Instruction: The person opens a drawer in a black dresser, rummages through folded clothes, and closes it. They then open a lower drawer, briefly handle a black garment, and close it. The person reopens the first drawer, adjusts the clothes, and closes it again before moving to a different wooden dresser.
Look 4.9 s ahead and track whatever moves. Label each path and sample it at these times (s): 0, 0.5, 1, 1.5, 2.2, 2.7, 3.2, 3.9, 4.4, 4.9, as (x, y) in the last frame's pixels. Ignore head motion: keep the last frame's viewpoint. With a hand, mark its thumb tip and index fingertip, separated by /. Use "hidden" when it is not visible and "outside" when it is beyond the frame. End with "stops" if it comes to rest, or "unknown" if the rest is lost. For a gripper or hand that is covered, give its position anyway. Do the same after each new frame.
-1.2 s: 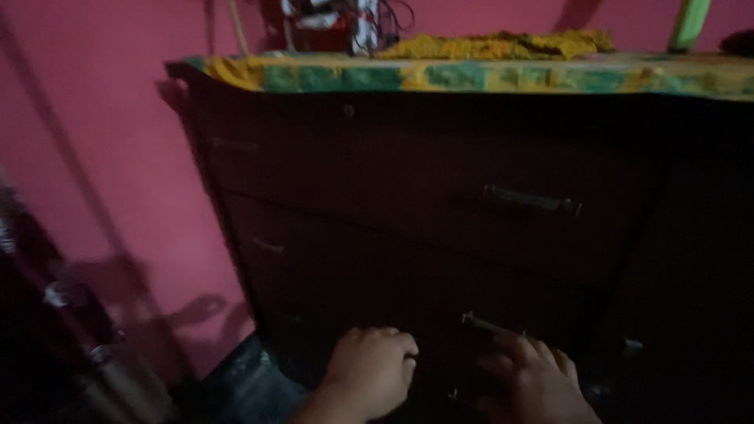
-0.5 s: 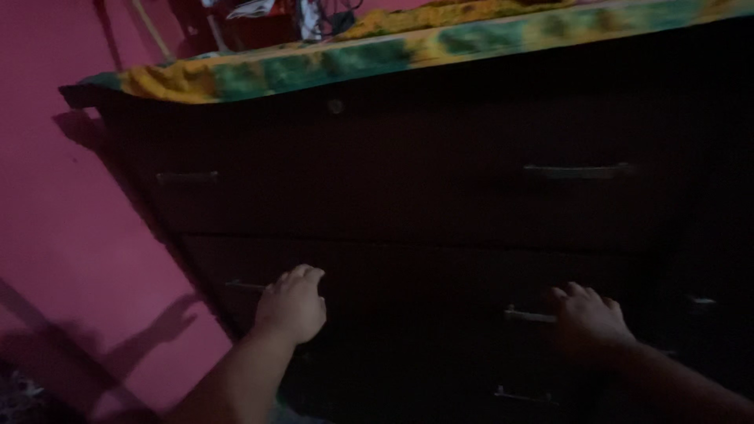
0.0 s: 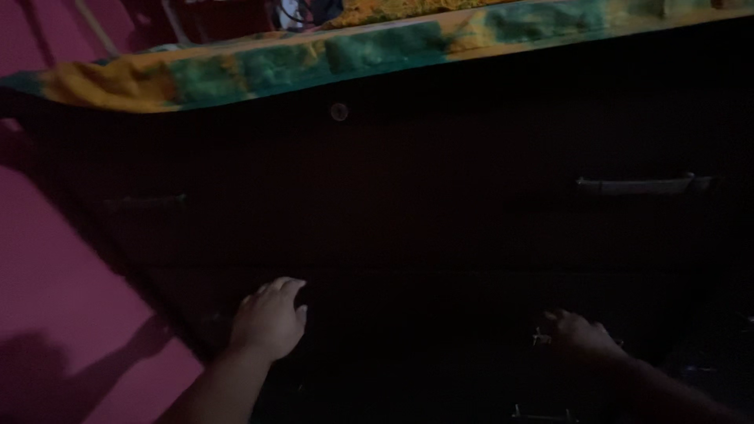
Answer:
dark dresser drawer with round lock: (356, 191) (356, 191) (356, 191) (383, 190) (399, 186) (398, 194) (396, 211) (396, 226) (409, 224) (398, 230)
left hand: (304, 310)/(298, 283) (306, 280)/(305, 277) (230, 206)/(219, 187) (204, 204)/(186, 196) (211, 208)/(191, 200) (210, 223)/(190, 207) (178, 227)/(169, 229) (147, 255)/(135, 255) (148, 259)/(133, 260) (153, 253)/(139, 251)
right hand: (543, 350)/(545, 317) (559, 333)/(562, 289) (554, 234)/(584, 169) (588, 226)/(595, 164) (588, 191)/(594, 152) (603, 185)/(610, 164) (618, 198)/(621, 196) (640, 235)/(651, 213) (644, 240)/(655, 205) (659, 246)/(673, 207)

